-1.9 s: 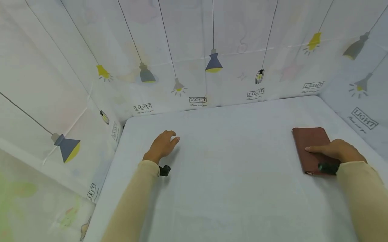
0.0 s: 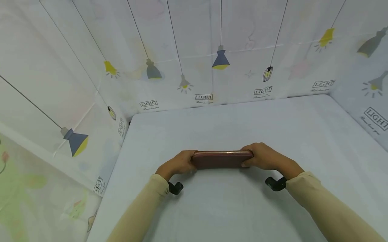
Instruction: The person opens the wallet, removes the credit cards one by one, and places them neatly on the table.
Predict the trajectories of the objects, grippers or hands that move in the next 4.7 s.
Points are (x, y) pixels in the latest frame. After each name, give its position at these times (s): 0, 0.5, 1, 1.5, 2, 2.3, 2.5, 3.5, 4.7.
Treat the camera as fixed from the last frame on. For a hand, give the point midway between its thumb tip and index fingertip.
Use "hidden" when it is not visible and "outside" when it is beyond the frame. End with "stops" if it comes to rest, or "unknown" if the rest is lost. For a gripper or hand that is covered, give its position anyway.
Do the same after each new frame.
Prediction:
left hand: (205, 164) (199, 167) (194, 161) (201, 152) (212, 149) (212, 149) (211, 147) (213, 150) (213, 151)
right hand: (243, 161) (243, 161) (243, 161) (243, 161) (227, 154) (212, 152) (213, 151) (230, 149) (256, 148)

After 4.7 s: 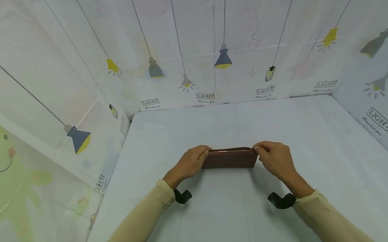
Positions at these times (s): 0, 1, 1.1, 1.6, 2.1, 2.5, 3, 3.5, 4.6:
right hand: (258, 147) (261, 152) (261, 151) (261, 147) (261, 148) (260, 147) (255, 153) (256, 156) (258, 153)

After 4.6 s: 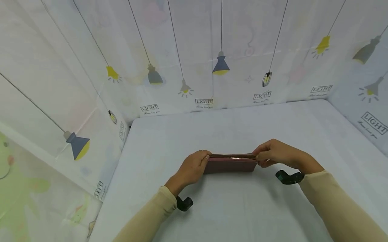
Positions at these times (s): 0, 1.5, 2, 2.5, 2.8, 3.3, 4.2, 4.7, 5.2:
right hand: (256, 157) (258, 154) (248, 157) (243, 160) (242, 162) (241, 169) (241, 165) (242, 167) (234, 157)

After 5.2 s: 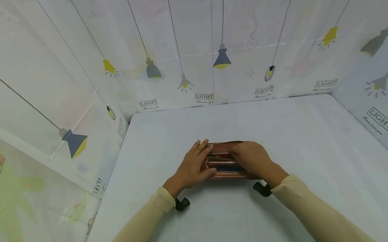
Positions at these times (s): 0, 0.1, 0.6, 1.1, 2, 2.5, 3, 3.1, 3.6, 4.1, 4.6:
red VIP card: hidden hidden hidden (257, 117) (276, 135) stops
right hand: (235, 154) (234, 155) (236, 156) (268, 122) (288, 137) (289, 133) (284, 122) (278, 120) (239, 132) (227, 152) (224, 155)

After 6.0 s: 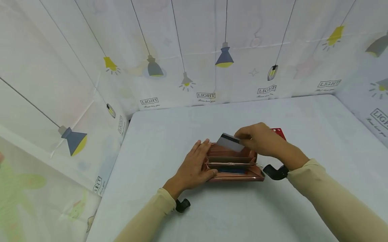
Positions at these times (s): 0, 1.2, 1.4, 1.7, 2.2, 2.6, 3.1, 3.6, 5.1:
silver card with black stripe: (231, 143) (302, 131) (300, 134) stops
right hand: (242, 140) (312, 132) (311, 134) (310, 135) (313, 134) (316, 123) (306, 114) (255, 143) (235, 162)

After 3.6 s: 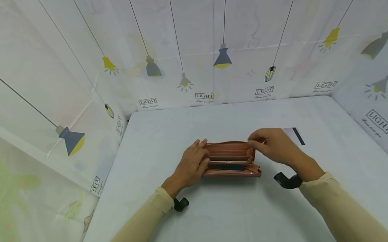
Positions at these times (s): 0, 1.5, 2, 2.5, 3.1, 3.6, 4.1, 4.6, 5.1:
pale patterned card: hidden hidden hidden (220, 168) (238, 142) (319, 121) (316, 133) (313, 135) (311, 135)
right hand: (252, 143) (233, 162) (234, 165) (235, 165) (252, 141) (329, 123) (329, 136) (331, 137) (310, 113)

